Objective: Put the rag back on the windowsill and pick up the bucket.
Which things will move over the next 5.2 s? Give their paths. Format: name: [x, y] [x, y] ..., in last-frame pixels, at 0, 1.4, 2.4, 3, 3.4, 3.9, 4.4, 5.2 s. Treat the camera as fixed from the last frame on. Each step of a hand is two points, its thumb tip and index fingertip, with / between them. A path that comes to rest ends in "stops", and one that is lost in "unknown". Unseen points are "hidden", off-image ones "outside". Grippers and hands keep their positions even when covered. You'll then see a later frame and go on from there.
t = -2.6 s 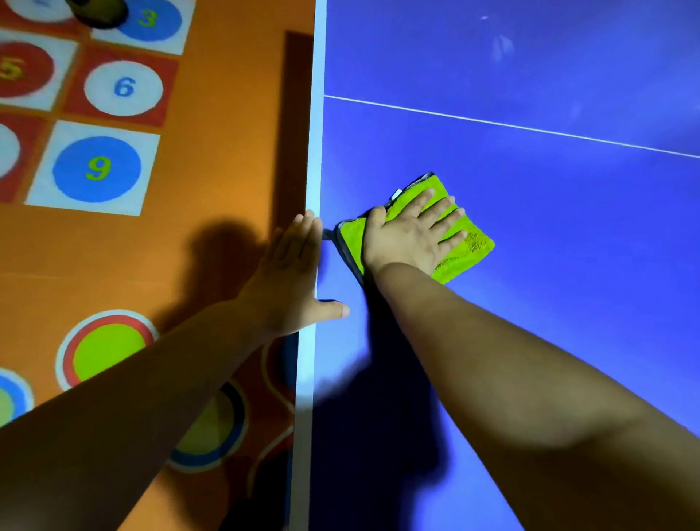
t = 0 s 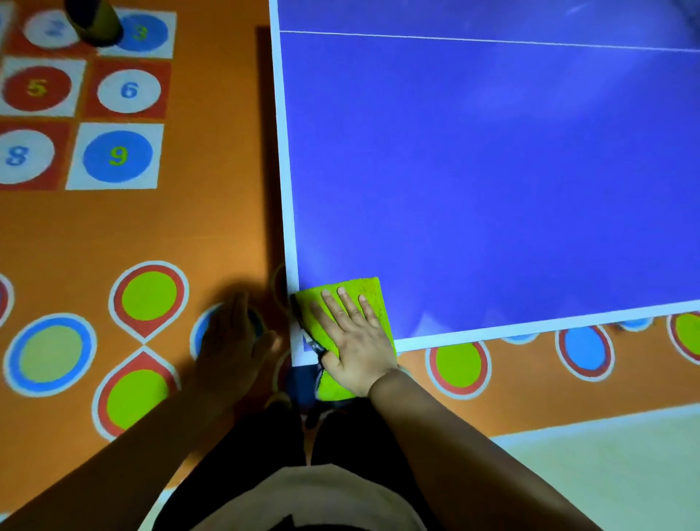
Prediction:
lime green rag: [343, 334] [526, 281] [330, 248] [513, 215] [561, 206] [440, 194] [305, 166] [481, 138]
left hand: [280, 324]/[241, 299] [357, 309]/[326, 284] [291, 284]/[266, 262] [446, 235]/[422, 220] [451, 215]/[434, 208] [344, 197]/[330, 181] [275, 202]/[253, 181] [438, 157]/[415, 138]
right hand: [327, 354]/[314, 307] [502, 275]/[520, 248] [306, 253]/[294, 226] [489, 211]/[493, 186] [538, 203]/[550, 177] [403, 197]/[427, 171] [271, 172]/[268, 140] [459, 133]/[460, 111]

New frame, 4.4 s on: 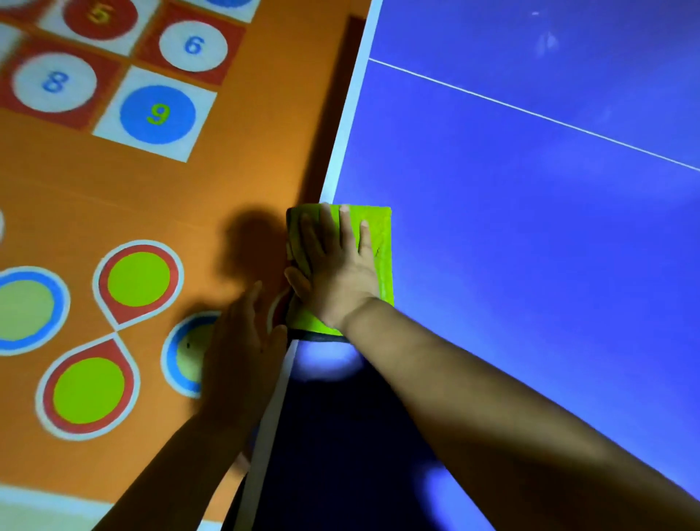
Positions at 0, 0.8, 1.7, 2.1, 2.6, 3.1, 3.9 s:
lime green rag: [340, 270] [587, 295] [521, 260] [376, 195] [439, 183] [621, 220] [426, 145]
left hand: [280, 325]/[260, 284] [524, 318]/[500, 275] [432, 251]/[423, 224] [327, 232]/[320, 214] [405, 222]/[391, 204] [552, 226]/[546, 205] [363, 163]/[358, 138]
right hand: [292, 268]/[302, 219] [561, 283]/[569, 246] [483, 245]/[503, 210] [333, 192]/[345, 152] [414, 181]/[414, 140] [599, 212]/[610, 177] [390, 139]/[404, 97]

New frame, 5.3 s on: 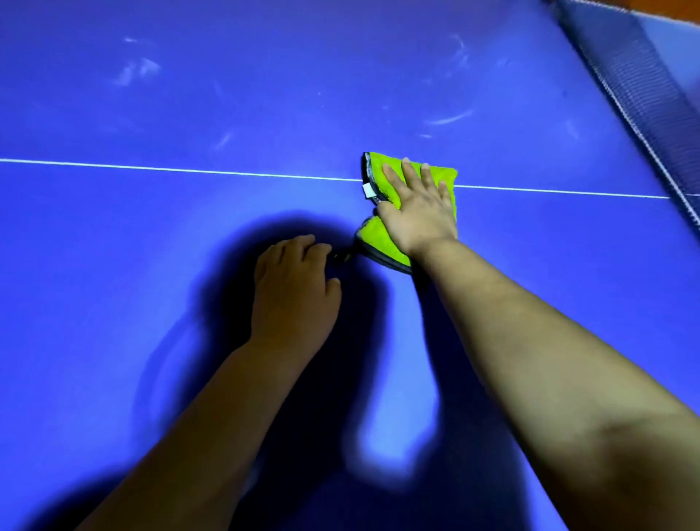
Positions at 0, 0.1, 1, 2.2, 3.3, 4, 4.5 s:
lime green rag: [408, 211] [449, 215] [225, 270] [449, 330] [386, 474] outside outside
left hand: [327, 286]/[321, 255] [347, 291]/[339, 259] [24, 429]/[30, 378] [395, 447]/[374, 402] outside unknown
right hand: [381, 201]/[388, 163] [421, 205]/[431, 169] [171, 268]/[186, 211] [425, 347]/[405, 281] [323, 481]/[340, 399] outside outside

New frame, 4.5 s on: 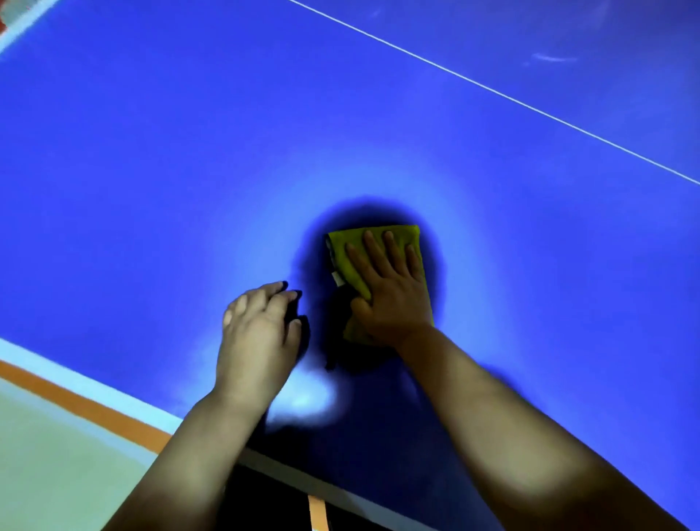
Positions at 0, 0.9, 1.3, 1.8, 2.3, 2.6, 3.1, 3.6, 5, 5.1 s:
lime green rag: [381, 285] [525, 365] [345, 346] [216, 406] [441, 410] [561, 443] outside [359, 443] outside outside
left hand: [295, 321]/[294, 297] [358, 381]/[358, 351] [177, 452]/[183, 421] outside/[108, 497] [326, 517]/[324, 464] [412, 526]/[403, 475] outside/[340, 499] outside/[178, 517] outside outside
right hand: [357, 300]/[351, 252] [493, 361]/[523, 315] [298, 346]/[328, 297] [171, 427]/[178, 366] [411, 422]/[413, 366] [529, 443]/[538, 389] [487, 504]/[535, 474] [312, 423]/[358, 387] outside outside

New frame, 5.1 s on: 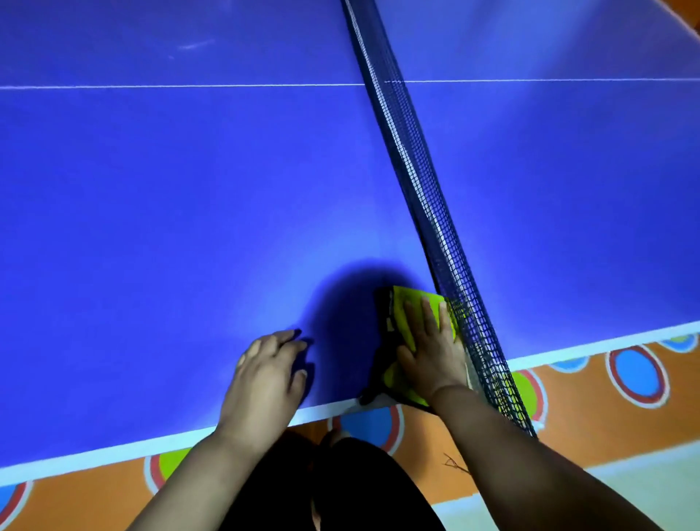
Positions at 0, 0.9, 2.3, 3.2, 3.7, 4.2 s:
lime green rag: [425, 348] [232, 354] [325, 265] [339, 231] [377, 171] [268, 229]
left hand: [300, 370]/[306, 345] [168, 336]/[176, 308] [209, 273]/[205, 257] [265, 237]/[261, 225] [268, 215]/[262, 200] [175, 254]/[171, 242]
right hand: [397, 346]/[402, 304] [192, 376]/[198, 321] [289, 276]/[301, 242] [318, 241]/[312, 211] [357, 172]/[358, 146] [238, 243]/[237, 212]

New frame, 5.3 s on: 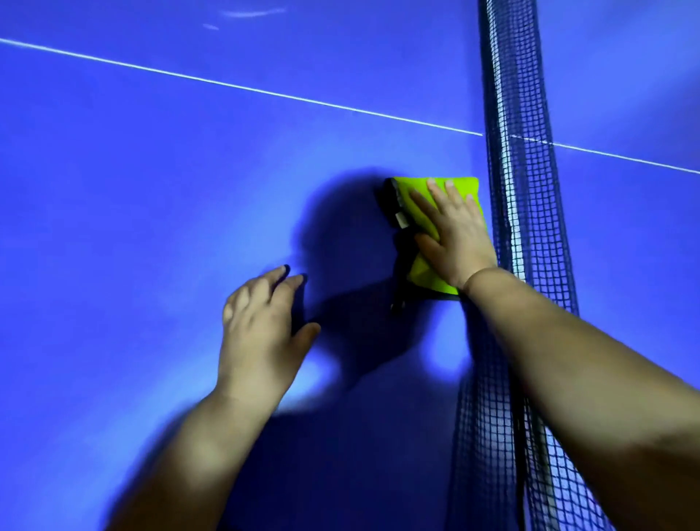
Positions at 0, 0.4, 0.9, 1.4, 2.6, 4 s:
lime green rag: [442, 234] [437, 233] [207, 311] [366, 204] [134, 277] [461, 203]
left hand: [310, 330]/[299, 278] [274, 338]/[260, 290] [124, 360]/[107, 320] [272, 269]/[262, 232] [25, 287]/[15, 264] [362, 262]/[360, 229]
right hand: [416, 235]/[414, 193] [406, 230]/[414, 184] [170, 338]/[151, 285] [341, 214]/[333, 169] [97, 308]/[60, 255] [433, 200]/[454, 162]

